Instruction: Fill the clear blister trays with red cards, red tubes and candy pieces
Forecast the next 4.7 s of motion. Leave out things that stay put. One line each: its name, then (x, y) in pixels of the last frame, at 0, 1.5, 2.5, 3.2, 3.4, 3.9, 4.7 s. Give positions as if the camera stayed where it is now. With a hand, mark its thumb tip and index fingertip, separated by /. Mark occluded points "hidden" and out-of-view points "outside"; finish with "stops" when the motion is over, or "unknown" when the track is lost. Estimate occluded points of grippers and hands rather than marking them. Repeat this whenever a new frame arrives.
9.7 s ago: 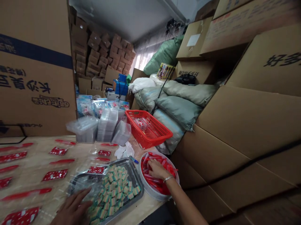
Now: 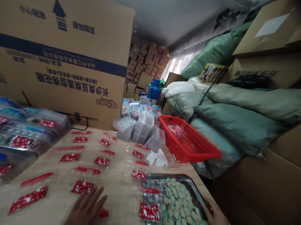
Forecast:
metal tray of candy pieces: (175, 201) (180, 209) stops
green and tan candy piece: hidden (173, 205) (166, 207) (162, 205) (164, 204) (160, 204) (158, 207)
left hand: outside/(114, 200) (157, 207)/(158, 210) (168, 208)/(164, 205) (166, 206)/(162, 203) (167, 204)/(161, 201) (164, 205)/(159, 201) (163, 207)/(162, 207)
right hand: (205, 202)/(202, 197) (173, 203)/(171, 203) (169, 206)/(166, 203) (165, 205)/(163, 206) (167, 204)/(164, 201) (162, 204)/(161, 207) (162, 208)/(157, 208)

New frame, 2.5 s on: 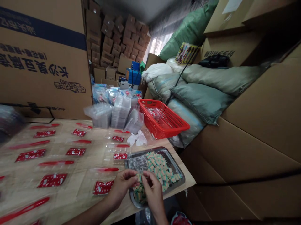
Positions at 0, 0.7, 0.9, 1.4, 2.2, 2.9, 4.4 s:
green and tan candy piece: (140, 178) (136, 177) (138, 176) (134, 177) (132, 180) (132, 178) (81, 190)
left hand: (140, 178)/(138, 176) (138, 177)/(136, 175) (138, 175)/(135, 174) (137, 176)/(134, 174) (136, 178)/(136, 178) (135, 176)/(132, 174) (72, 195)/(85, 187)
right hand: (142, 176)/(141, 174) (139, 176)/(138, 177) (141, 175)/(139, 174) (136, 177)/(135, 179) (136, 179)/(131, 181) (143, 170)/(140, 172) (85, 191)/(82, 194)

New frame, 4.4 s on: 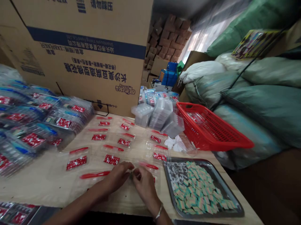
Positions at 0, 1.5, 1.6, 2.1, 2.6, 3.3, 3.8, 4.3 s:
green and tan candy piece: hidden hidden hidden (184, 177) (180, 177) (179, 179) (180, 176) (178, 177)
left hand: (126, 174)/(134, 171) (159, 179)/(162, 179) (168, 180)/(170, 176) (180, 180)/(182, 177) (184, 182)/(184, 182) (179, 179)/(178, 176) (181, 177)/(181, 176) (180, 180)/(179, 177)
right hand: (136, 175)/(133, 176) (179, 182)/(177, 181) (179, 179)/(180, 181) (188, 177)/(188, 180) (183, 177)/(183, 180) (191, 180)/(186, 179) (181, 175)/(180, 178) (182, 177)/(179, 177)

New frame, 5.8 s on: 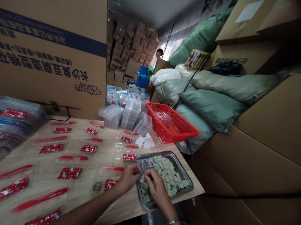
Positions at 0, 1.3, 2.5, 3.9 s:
green and tan candy piece: (142, 176) (113, 153) hidden (108, 154)
green and tan candy piece: hidden hidden (166, 159) (146, 171)
left hand: (142, 177)/(141, 174) (112, 155)/(113, 148) (111, 153)/(113, 155) (145, 172)/(144, 172)
right hand: (146, 176)/(144, 179) (118, 157)/(113, 157) (168, 162)/(166, 158) (149, 171)/(146, 170)

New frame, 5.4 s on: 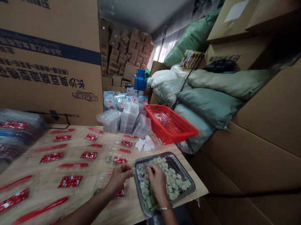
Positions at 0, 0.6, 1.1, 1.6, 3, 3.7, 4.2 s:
green and tan candy piece: (133, 170) (135, 170) (133, 172) (132, 168) (116, 141) stops
left hand: (135, 171)/(134, 171) (137, 171)/(136, 170) (135, 173)/(133, 171) (132, 169)/(130, 167) (79, 218)/(82, 196) (142, 174)/(142, 174) (140, 178)/(146, 175)
right hand: (146, 168)/(143, 170) (137, 171)/(138, 174) (146, 171)/(144, 172) (131, 168)/(132, 170) (134, 148)/(132, 149) (153, 177)/(148, 171) (152, 176)/(148, 174)

